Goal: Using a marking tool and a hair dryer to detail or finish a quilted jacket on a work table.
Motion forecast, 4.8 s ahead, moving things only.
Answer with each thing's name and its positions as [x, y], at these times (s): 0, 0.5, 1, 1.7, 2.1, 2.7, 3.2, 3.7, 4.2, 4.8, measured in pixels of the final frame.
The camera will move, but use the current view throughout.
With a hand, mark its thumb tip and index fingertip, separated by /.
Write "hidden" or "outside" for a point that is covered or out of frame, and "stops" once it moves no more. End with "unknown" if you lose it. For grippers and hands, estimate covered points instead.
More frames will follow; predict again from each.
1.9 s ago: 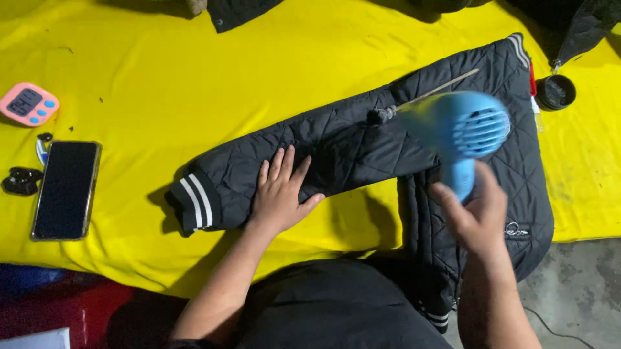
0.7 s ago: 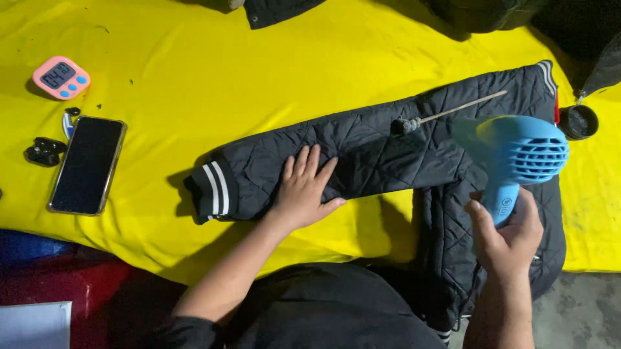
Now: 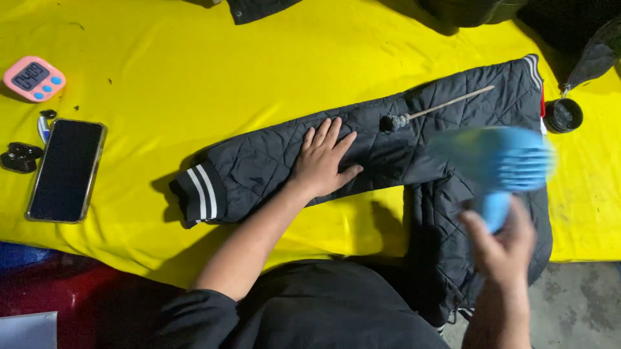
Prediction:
blue hair dryer: [497, 163] [531, 155] [520, 146] [404, 182] [440, 150] [377, 190] [406, 169] [423, 157] [442, 146] [436, 165]
left hand: [361, 167]/[354, 132] [351, 158]/[355, 134] [346, 153]/[351, 137] [327, 140]/[332, 132] [301, 170]/[292, 142] [302, 171]/[294, 143] [305, 170]/[295, 141] [305, 171]/[295, 144] [304, 171]/[295, 144] [318, 168]/[302, 137]
right hand: [466, 214]/[485, 211] [494, 206]/[517, 196] [486, 198]/[508, 189] [409, 241]/[405, 221] [428, 208]/[438, 192] [386, 245]/[383, 228] [393, 229]/[407, 206] [411, 219]/[424, 204] [425, 205]/[442, 184] [428, 223]/[440, 216]

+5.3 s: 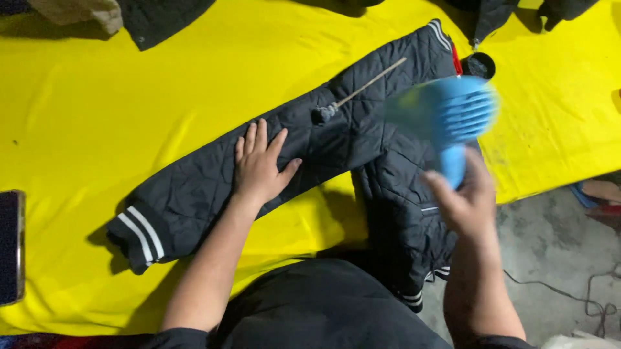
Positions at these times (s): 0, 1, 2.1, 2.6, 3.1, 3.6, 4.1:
blue hair dryer: [448, 114] [395, 136] [349, 177] [273, 207] [284, 223] [276, 226] [288, 216]
left hand: [299, 162]/[283, 129] [291, 162]/[280, 136] [235, 203]/[209, 172] [214, 224]/[198, 199] [246, 192]/[228, 164] stops
right hand: [427, 176]/[446, 161] [396, 190]/[407, 169] [365, 231]/[366, 206] [304, 258]/[304, 236] [313, 268]/[313, 234] [307, 260]/[302, 234] [313, 254]/[313, 225]

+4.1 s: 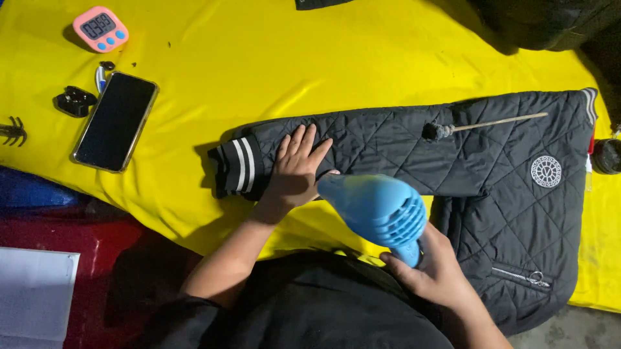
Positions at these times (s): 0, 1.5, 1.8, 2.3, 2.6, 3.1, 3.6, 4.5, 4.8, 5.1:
blue hair dryer: [380, 209] outside outside [617, 213] stops
left hand: [337, 172]/[331, 140] [368, 182]/[366, 145] [382, 174]/[388, 141] [373, 176]/[378, 142] [340, 160]/[341, 124] [342, 171]/[342, 135] [338, 162]/[331, 126] [343, 158]/[345, 133] [346, 165]/[349, 135] [352, 161]/[357, 129]
right hand: [385, 254]/[393, 228] outside [590, 228]/outside [388, 161]/[426, 118] [371, 146]/[406, 103] [346, 161]/[371, 125] [347, 150]/[380, 105] [358, 160]/[377, 123] [355, 163]/[368, 130] [357, 159]/[372, 125]

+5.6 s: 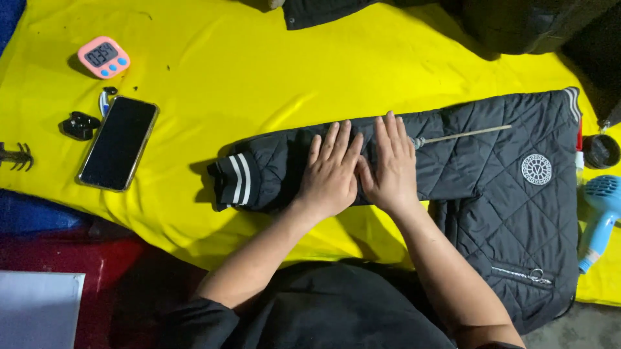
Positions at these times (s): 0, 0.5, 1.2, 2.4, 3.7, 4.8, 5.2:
left hand: [352, 171]/[361, 135] [351, 181]/[352, 142] [357, 177]/[359, 135] [303, 182]/[297, 145] [383, 187]/[385, 147] [319, 185]/[316, 144] [326, 179]/[314, 146]
right hand: [359, 159]/[379, 118] [350, 165]/[358, 135] [363, 159]/[374, 122] [307, 180]/[309, 149] [388, 161]/[417, 125] [317, 175]/[324, 133] [373, 150]/[394, 122]

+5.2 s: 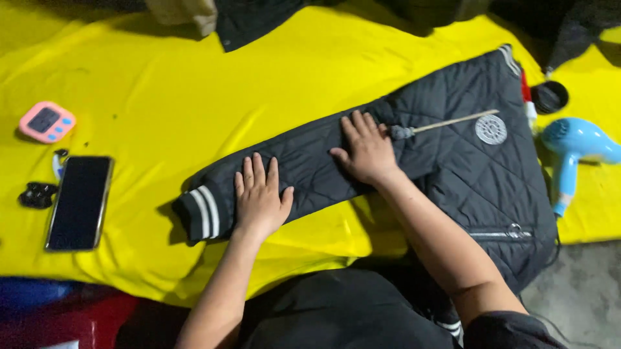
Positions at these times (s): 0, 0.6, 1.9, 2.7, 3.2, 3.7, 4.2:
wooden stick with cloth tip: [444, 123] [532, 111] [602, 74] [381, 135] [370, 144] [366, 151] [377, 141]
left hand: [290, 190]/[272, 160] [317, 189]/[309, 155] [320, 188]/[312, 156] [316, 189]/[308, 160] [333, 182]/[336, 151] stops
right hand: [330, 150]/[344, 119] [494, 131]/[508, 121] [580, 79]/[574, 79] [352, 158]/[353, 153] [344, 166]/[347, 162] [341, 172]/[344, 169] [347, 165]/[355, 162]

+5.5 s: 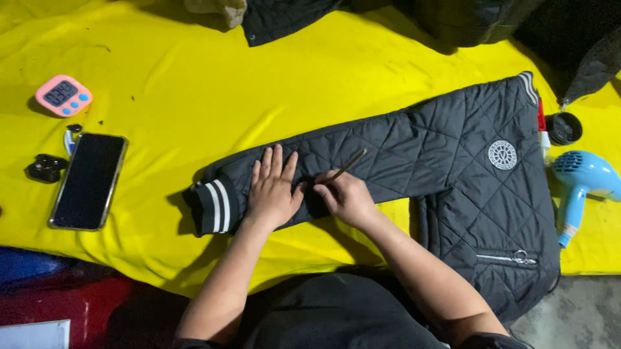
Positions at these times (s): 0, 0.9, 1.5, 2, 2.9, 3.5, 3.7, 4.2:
wooden stick with cloth tip: [338, 174] [386, 128] [398, 128] [422, 125] [357, 156] [400, 150] [407, 142] [392, 150]
left hand: [304, 185]/[294, 153] [304, 183]/[295, 156] [303, 184]/[297, 154] [298, 183]/[289, 153] [320, 190]/[311, 161] [356, 180]/[348, 146] [361, 181]/[353, 149] [350, 183]/[343, 148]
right hand: [315, 187]/[317, 183] [359, 139]/[360, 133] [358, 148]/[363, 141] [382, 149]/[393, 151] [331, 178]/[332, 166] [371, 155]/[372, 148] [378, 152]/[381, 141] [356, 157]/[360, 147]

